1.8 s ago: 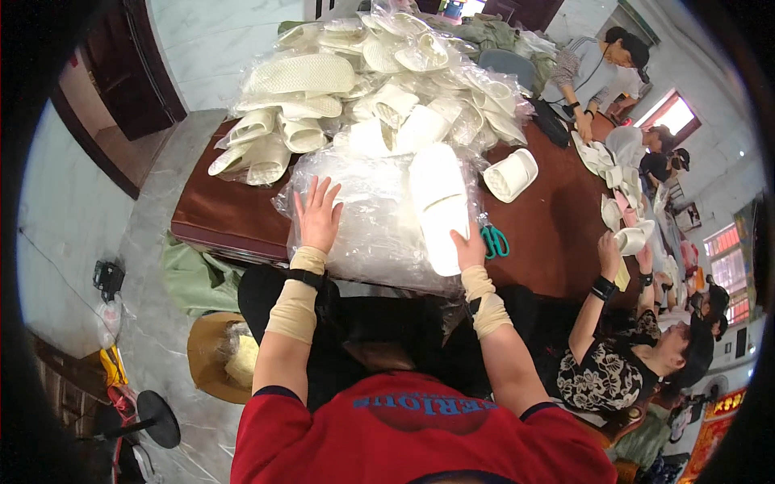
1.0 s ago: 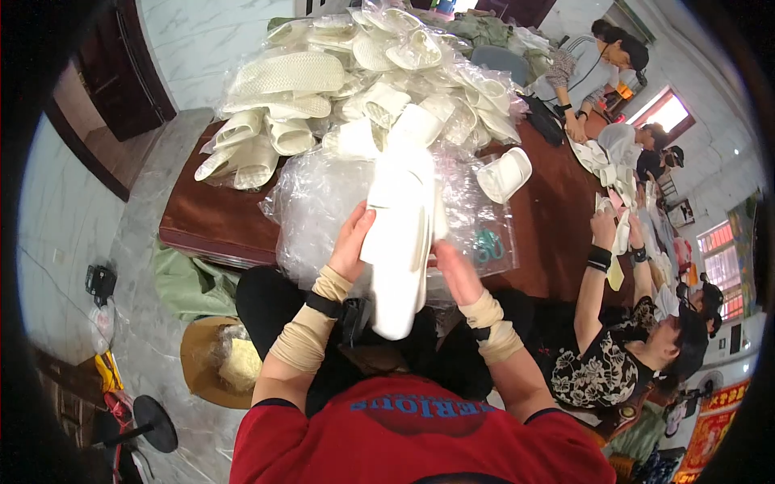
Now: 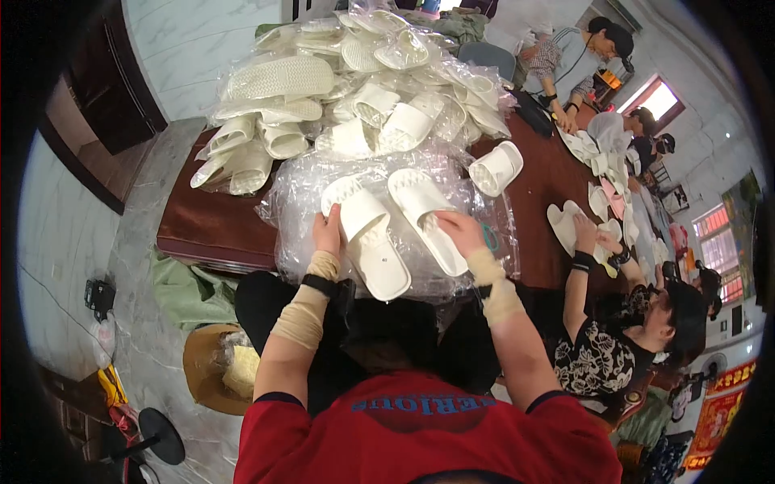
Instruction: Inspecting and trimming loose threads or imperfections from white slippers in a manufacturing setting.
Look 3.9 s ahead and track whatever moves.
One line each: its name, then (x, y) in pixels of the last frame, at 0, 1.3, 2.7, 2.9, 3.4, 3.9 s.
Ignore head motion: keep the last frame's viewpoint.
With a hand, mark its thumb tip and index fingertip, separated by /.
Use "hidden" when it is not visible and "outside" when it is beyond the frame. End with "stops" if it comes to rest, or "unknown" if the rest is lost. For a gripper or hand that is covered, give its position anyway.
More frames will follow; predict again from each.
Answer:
white slipper: (366, 237) (362, 234) (362, 234) (362, 234) (362, 234) (365, 218)
white slipper: (429, 220) (427, 218) (427, 218) (427, 218) (423, 201) (418, 292)
left hand: (337, 205)/(334, 211) (382, 202)/(381, 200) (154, 240)/(159, 230) (163, 314)/(167, 314) (258, 248)/(250, 229) (338, 204)/(335, 186)
right hand: (439, 220)/(438, 214) (490, 238)/(500, 226) (480, 242)/(485, 228) (480, 219)/(489, 217) (436, 194)/(436, 194) (442, 291)/(435, 279)

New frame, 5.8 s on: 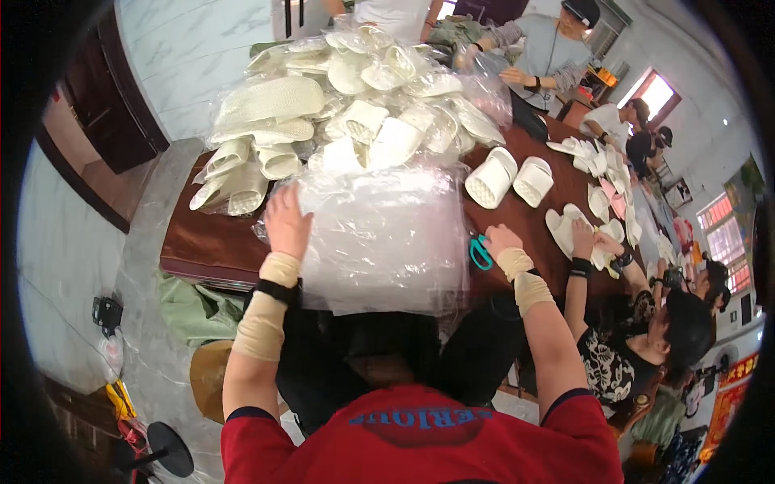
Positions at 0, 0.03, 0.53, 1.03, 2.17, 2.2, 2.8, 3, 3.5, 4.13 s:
white slipper: (397, 142) (397, 142) (397, 142) (441, 157) (357, 254) (357, 253) (368, 258) stops
white slipper: (366, 120) (366, 120) (366, 120) (402, 121) (369, 210) stops
clear plastic bag: (386, 131) (386, 131) (386, 131) (429, 137) (369, 234) stops
left hand: (312, 213)/(303, 184) (322, 219)/(315, 187) (366, 254)/(358, 219) (359, 242)/(351, 208) (321, 215)/(325, 211) (321, 214)/(325, 210) (314, 211)/(323, 215) (314, 207)/(321, 211) (305, 209)/(306, 205) (329, 262)/(336, 277)
right hand: (484, 244)/(491, 236) (483, 233)/(489, 228) (403, 124)/(407, 115) (445, 123)/(451, 119) (416, 231)/(414, 221) (414, 231)/(411, 223) (427, 223)/(427, 222) (429, 216)/(426, 217) (441, 219)/(437, 218) (434, 233)/(439, 254)

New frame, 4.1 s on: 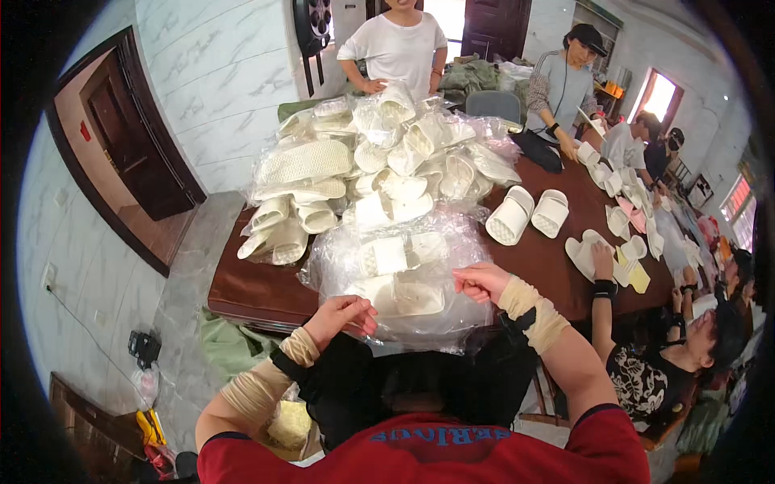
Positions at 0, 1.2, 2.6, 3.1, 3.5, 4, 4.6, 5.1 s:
left hand: (365, 302)/(372, 316) (361, 269)/(364, 265) (359, 271)/(359, 263) (396, 301)/(397, 300) (382, 296)/(383, 296) (379, 293)/(378, 274) (369, 270)/(367, 252) (368, 272)/(366, 253)
right hand: (456, 272)/(462, 291) (470, 260)/(468, 274) (477, 270)/(474, 271) (442, 282)/(443, 287) (457, 267)/(454, 274) (453, 269)/(451, 268) (467, 288)/(462, 278) (451, 293)/(451, 290)

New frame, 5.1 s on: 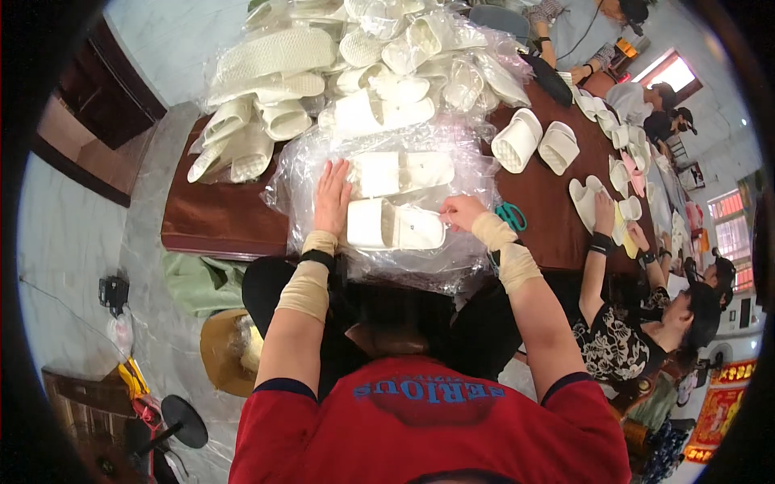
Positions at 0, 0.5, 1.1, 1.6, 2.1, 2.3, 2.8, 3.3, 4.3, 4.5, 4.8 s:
white slipper: (394, 226) (401, 215) (431, 208) (443, 194) (396, 214) stops
white slipper: (398, 173) (395, 170) (441, 163) (474, 115) (417, 167) (417, 167) (417, 167) (402, 160) stops
teal-handled scissors: (510, 214) (510, 214) (510, 214) (510, 214) (510, 214) (501, 216) (519, 191) (425, 183) (411, 191) stops
left hand: (348, 186)/(346, 163) (352, 188)/(347, 163) (354, 187)/(347, 161) (354, 188)/(348, 162) (351, 187)/(348, 165) (350, 187)/(351, 172) (384, 179)/(379, 176) (378, 163)/(375, 162) (372, 165)/(373, 166) (370, 165)/(368, 165) (366, 169)/(362, 169)
right hand: (444, 217)/(444, 213) (436, 184)/(450, 173) (477, 177)/(484, 166) (509, 166)/(515, 147) (510, 197)/(514, 187) (506, 211)/(509, 197) (509, 196)/(524, 184) (435, 193)/(434, 165) (425, 207)/(423, 180) stops

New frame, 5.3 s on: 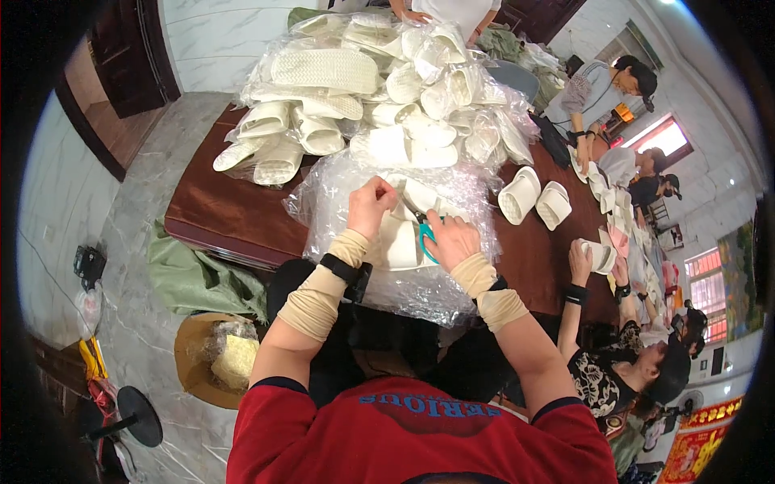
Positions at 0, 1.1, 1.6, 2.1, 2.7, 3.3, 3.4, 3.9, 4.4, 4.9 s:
white slipper: (402, 242) (402, 242) (402, 242) (402, 242) (402, 242) (475, 264) (478, 253) (450, 231) (523, 209) (514, 200)
white slipper: (423, 198) (421, 204) (425, 209) (425, 209) (425, 209) (425, 209) (425, 209) (414, 209) (525, 175) (529, 184)
teal-handled scissors: (424, 226) (509, 262) (495, 258) (497, 260) (502, 267) stops
left hand: (392, 193)/(389, 192) (308, 224)/(310, 211) (367, 205)/(364, 194) (362, 179)/(364, 180) (193, 259)/(182, 238) (380, 218)/(385, 193) (380, 219)/(384, 193) (372, 221)/(378, 192) stops
right hand: (428, 238)/(435, 218) (416, 219)/(415, 218) (500, 259)/(502, 250) (497, 263)/(505, 247) (435, 240)/(433, 236) (483, 277)/(485, 271) (483, 272)/(478, 267) (462, 240)/(451, 237) (532, 219)/(527, 208) (503, 222)/(498, 202)

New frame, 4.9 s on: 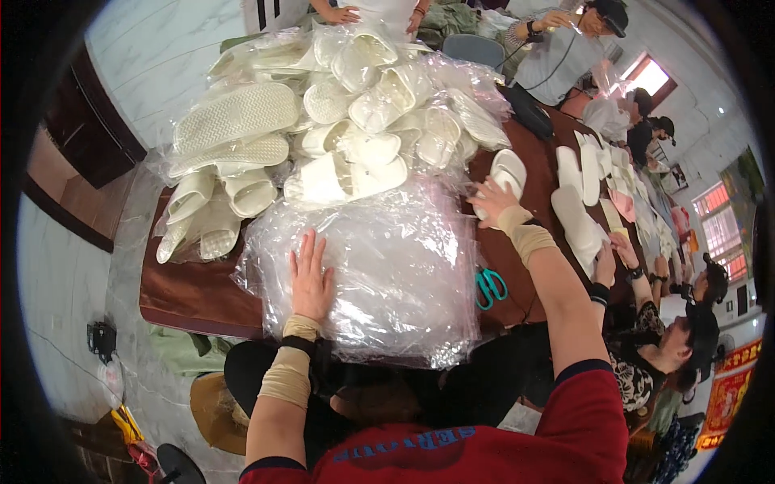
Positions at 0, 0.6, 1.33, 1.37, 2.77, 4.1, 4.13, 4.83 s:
white slipper: (345, 179) (345, 179) (354, 293) (351, 292) (350, 289) (385, 294) (385, 293) (428, 297)
white slipper: (351, 143) (351, 143) (379, 215) (369, 216) (367, 237) (382, 241) (383, 239) (425, 248)
clear plastic bag: (352, 163) (372, 157) (380, 261) (377, 260) (386, 266) (391, 263) (392, 261) (374, 261)
left hand: (328, 271)/(323, 238) (330, 271)/(326, 239) (339, 260)/(330, 230) (342, 262)/(331, 230) (337, 272)/(321, 238) (299, 243)/(301, 223) (291, 240)/(294, 221) (308, 255)/(301, 228)
right hand: (487, 224)/(477, 202) (458, 90)/(454, 98) (562, 46)/(537, 47) (552, 79)/(523, 85) (407, 286)/(403, 259) (431, 269)/(419, 242) (433, 267)/(421, 239) (480, 265)/(471, 240)

